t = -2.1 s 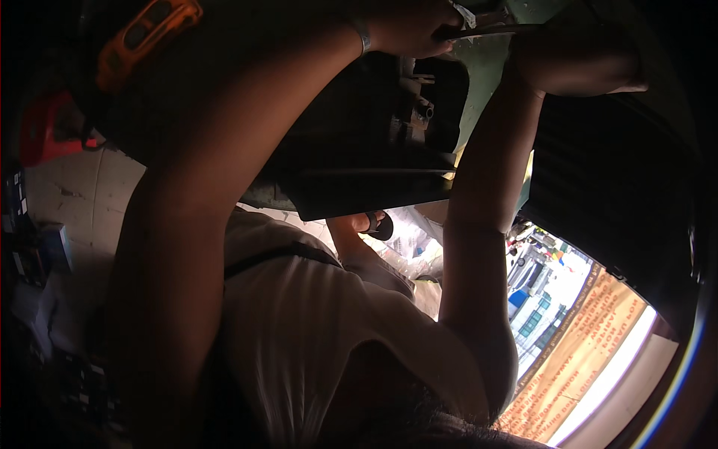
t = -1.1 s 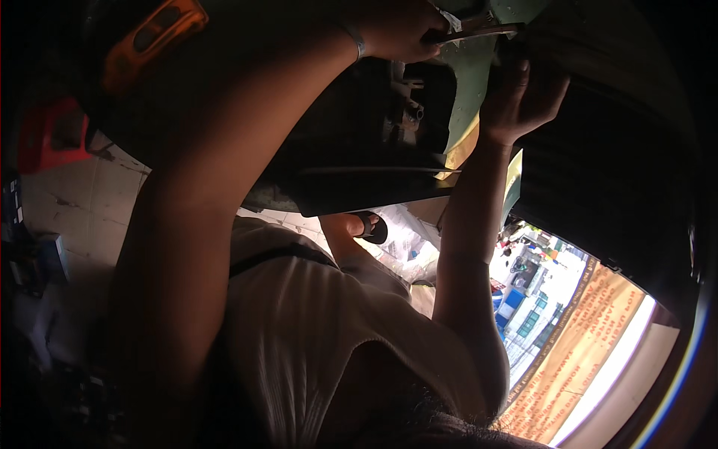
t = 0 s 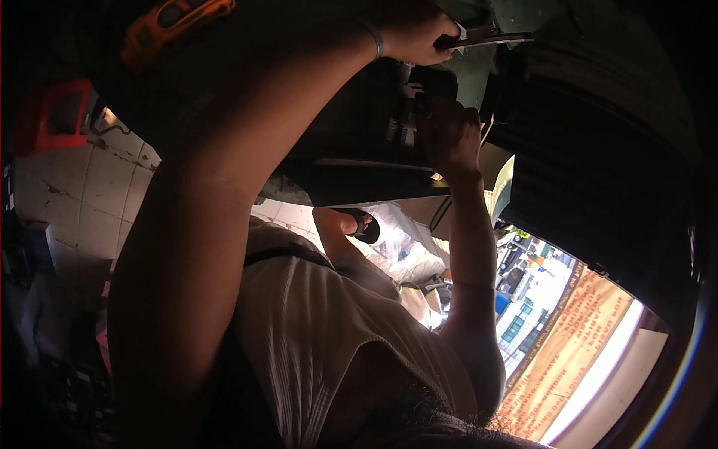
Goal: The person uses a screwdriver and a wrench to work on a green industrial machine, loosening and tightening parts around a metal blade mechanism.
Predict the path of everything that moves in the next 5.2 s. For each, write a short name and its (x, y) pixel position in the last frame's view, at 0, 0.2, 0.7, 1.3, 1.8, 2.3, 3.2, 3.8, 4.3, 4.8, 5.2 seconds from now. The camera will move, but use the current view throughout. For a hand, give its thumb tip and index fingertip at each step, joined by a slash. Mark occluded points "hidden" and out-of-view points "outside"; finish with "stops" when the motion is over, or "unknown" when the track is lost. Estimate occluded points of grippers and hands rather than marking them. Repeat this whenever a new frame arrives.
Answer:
long L-shaped metal hex wrench: (485, 40) (485, 40) (485, 42) (486, 45) (488, 48) (499, 54) (477, 46) (487, 44) stops
left hand: (454, 48)/(453, 40) (453, 48)/(453, 40) (451, 51)/(451, 41) (452, 53)/(452, 43) (450, 54)/(447, 46) (441, 51)/(441, 50) (439, 46)/(439, 44) (438, 46)/(436, 42) (451, 48)/(451, 41) (445, 48)/(441, 40) (449, 51)/(441, 40)
right hand: (419, 113)/(428, 110) (414, 116)/(419, 111) (419, 116)/(418, 105) (419, 119)/(421, 110) (418, 118)/(423, 117) (503, 79)/(509, 77) (608, 56)/(594, 30) (535, 134)/(524, 109) (423, 159)/(433, 131) (532, 96)/(528, 64) (630, 104)/(621, 59)

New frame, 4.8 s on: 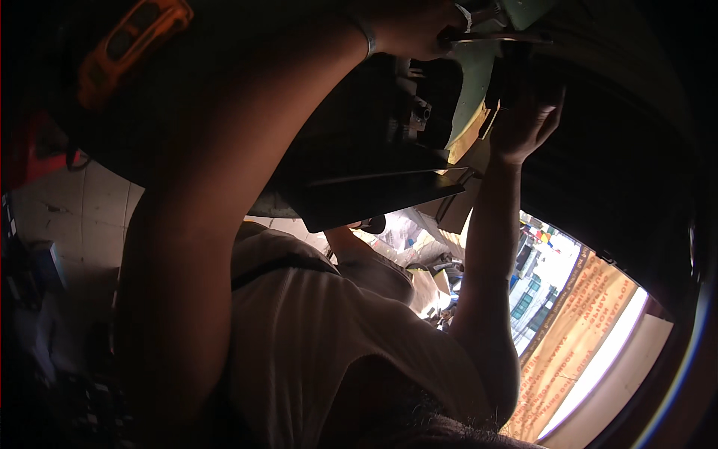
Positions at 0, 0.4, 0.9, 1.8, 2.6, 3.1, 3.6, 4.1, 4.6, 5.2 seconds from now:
long L-shaped metal hex wrench: (496, 37) (496, 34) (490, 31) (483, 41) (488, 43) (481, 38) (509, 36) stops
left hand: (452, 41)/(447, 31) (458, 44)/(448, 31) (455, 44)/(447, 33) (446, 33)/(445, 29) (441, 33)/(445, 29) (440, 34)/(439, 29) (450, 34)/(438, 33) (455, 33)/(442, 29) (450, 35)/(439, 32) (450, 39)/(438, 34)
right hand: (552, 100)/(544, 60) (661, 131)/(653, 76) (642, 66)/(629, 34) (626, 76)/(642, 64) unknown

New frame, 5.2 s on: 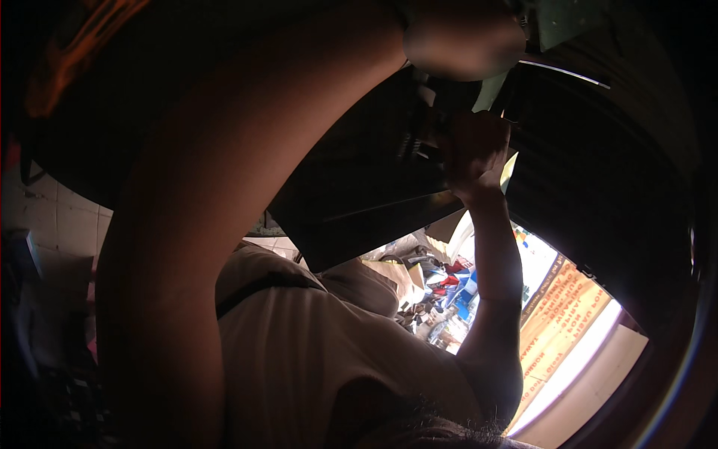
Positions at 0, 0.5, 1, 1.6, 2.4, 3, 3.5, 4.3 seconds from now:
long L-shaped metal hex wrench: (550, 67) (536, 123) (519, 171) (481, 98) (466, 60) (455, 143) (430, 180) (484, 68)
left hand: (487, 51)/(474, 42) (496, 48)/(482, 32) (504, 176)/(515, 156) (450, 104)/(459, 83) (439, 92)/(444, 63) (439, 113)/(450, 106) (168, 143)/(152, 96) (150, 146)/(136, 107)
right hand: (437, 135)/(449, 130) (468, 145)/(502, 138) (517, 202)/(534, 193) (502, 119)/(507, 110) (489, 58)/(489, 45) (464, 181)/(463, 169) (403, 248)/(424, 229) outside

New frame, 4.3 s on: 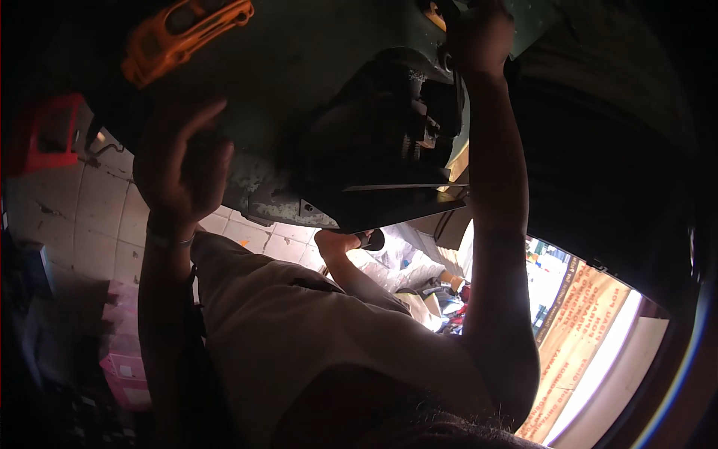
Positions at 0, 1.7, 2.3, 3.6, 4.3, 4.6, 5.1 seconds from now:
long L-shaped metal hex wrench: (457, 79) (468, 164) (461, 181) hidden (435, 187) (435, 187) (440, 181)
left hand: (221, 136)/(218, 102) (224, 133)/(221, 110) (236, 145)/(238, 121) (243, 118)/(236, 111) (222, 109)/(220, 96) (295, 133)/(294, 98) (372, 175)/(359, 136)
right hand: outside (475, 202)/(474, 198) (458, 228)/(457, 233) (425, 201)/(412, 207) (440, 204)/(431, 201) (448, 251)/(442, 223) (431, 286)/(417, 254)

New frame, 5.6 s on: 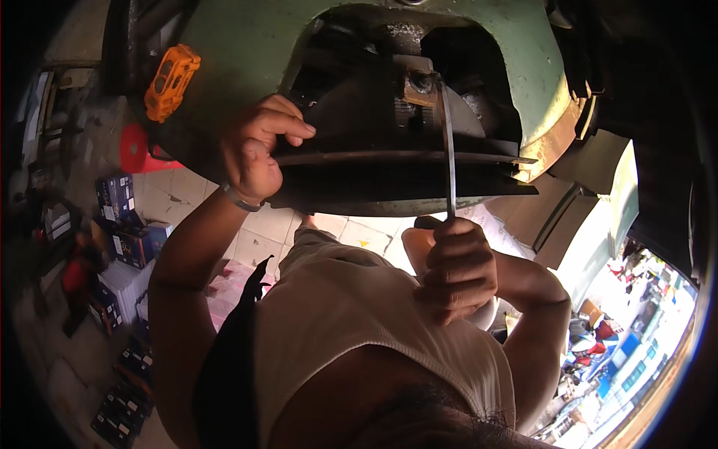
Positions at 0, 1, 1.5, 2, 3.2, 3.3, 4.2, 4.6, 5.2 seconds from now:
long L-shaped metal hex wrench: (449, 157) (415, 152) (374, 139) (393, 141) (412, 121) (425, 127) (461, 128) (459, 136) (470, 160)
left hand: (240, 153)/(300, 130) (327, 147)/(339, 156) (345, 160)/(343, 165) (352, 104)/(371, 109) (418, 45)/(436, 45) (420, 47)/(436, 46) (422, 61)/(420, 47) (424, 78)/(426, 66) (481, 140)/(467, 124)
right hand: (437, 328)/(424, 291) (335, 310)/(342, 282) (256, 278)/(275, 245) (263, 215)/(286, 208) (317, 269)/(349, 247) (345, 275)/(374, 253) (448, 281)/(470, 248) (453, 293)/(458, 250) (461, 295)/(460, 254)

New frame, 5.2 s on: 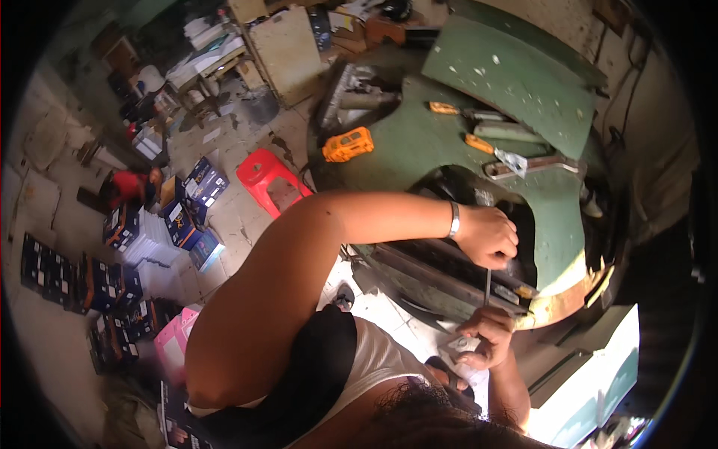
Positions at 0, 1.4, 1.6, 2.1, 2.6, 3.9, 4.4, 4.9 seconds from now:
long L-shaped metal hex wrench: (488, 281) (479, 276) (484, 273) (483, 271) (473, 270) (445, 254) (473, 246) (490, 253)
left hand: (499, 265)/(493, 253) (484, 250)/(479, 241) (492, 251)/(486, 240) (497, 248)/(488, 236) (489, 252)/(486, 240) (412, 200)/(424, 188) (349, 220)/(354, 207) (335, 223)/(338, 219)
right hand: (451, 361)/(461, 333) (459, 360)/(467, 351) (463, 356)/(473, 349) (460, 342)/(460, 351) (432, 327)/(439, 338) (402, 270)/(428, 253) (397, 287)/(422, 261) (396, 290)/(407, 274)

